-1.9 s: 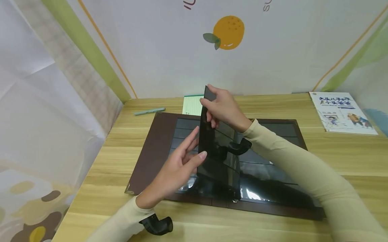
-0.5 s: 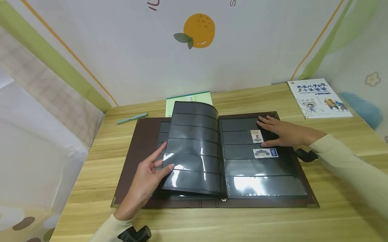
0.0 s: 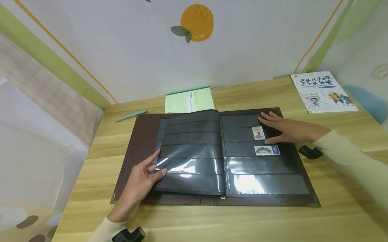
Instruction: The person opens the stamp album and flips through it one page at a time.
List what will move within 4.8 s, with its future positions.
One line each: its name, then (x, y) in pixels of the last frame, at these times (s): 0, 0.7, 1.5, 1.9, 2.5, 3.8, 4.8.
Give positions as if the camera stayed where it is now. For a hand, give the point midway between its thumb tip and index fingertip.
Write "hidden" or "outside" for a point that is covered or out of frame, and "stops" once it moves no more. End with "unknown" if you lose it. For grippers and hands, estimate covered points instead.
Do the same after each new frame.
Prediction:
black plastic album page: (190, 152) (188, 163) stops
black album page with white and blue stamps: (262, 154) (262, 154) (262, 154) (262, 154) (261, 152) (265, 149) (242, 141)
left hand: (162, 160) (155, 167) (181, 172) (199, 177) (199, 176) unknown

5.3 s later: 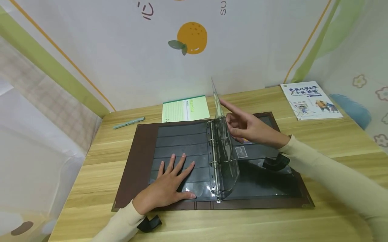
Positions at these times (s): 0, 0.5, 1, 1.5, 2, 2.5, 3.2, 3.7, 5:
black album page with white and blue stamps: (224, 143) (210, 140) (200, 146) (192, 146) (187, 150) (187, 158) (182, 163) stops
black album page with orange and grey stamps: (261, 158) (261, 158) (261, 158) (261, 158) (261, 158) (261, 158) (261, 158) (261, 158) (246, 151)
left hand: (195, 180) (196, 159) (185, 143) (172, 149) (162, 158) (158, 165) (153, 174) (171, 179) unknown
right hand: (223, 113) (209, 118) (194, 124) (201, 128) (242, 130) (257, 144) unknown

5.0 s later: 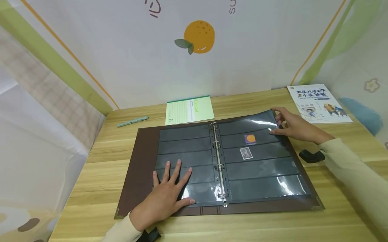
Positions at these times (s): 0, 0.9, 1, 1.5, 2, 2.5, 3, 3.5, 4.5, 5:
black album page with orange and grey stamps: (259, 158) (262, 159) (261, 157) (260, 149) (244, 144) (222, 148) (209, 147) (204, 152) (193, 151) (193, 156)
right hand: (271, 120) (281, 121) (280, 119) (268, 99) (242, 90) (208, 93) (191, 99) (191, 109) (254, 137) (259, 142)

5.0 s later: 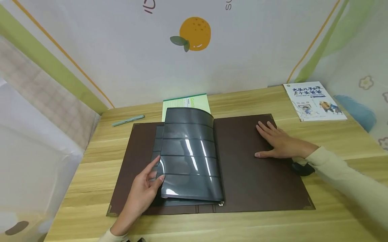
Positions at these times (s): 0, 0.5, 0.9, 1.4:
black album page with orange and grey stamps: (190, 155) (184, 161) (182, 163) (183, 164)
left hand: (161, 168) (152, 171) (149, 177) unknown

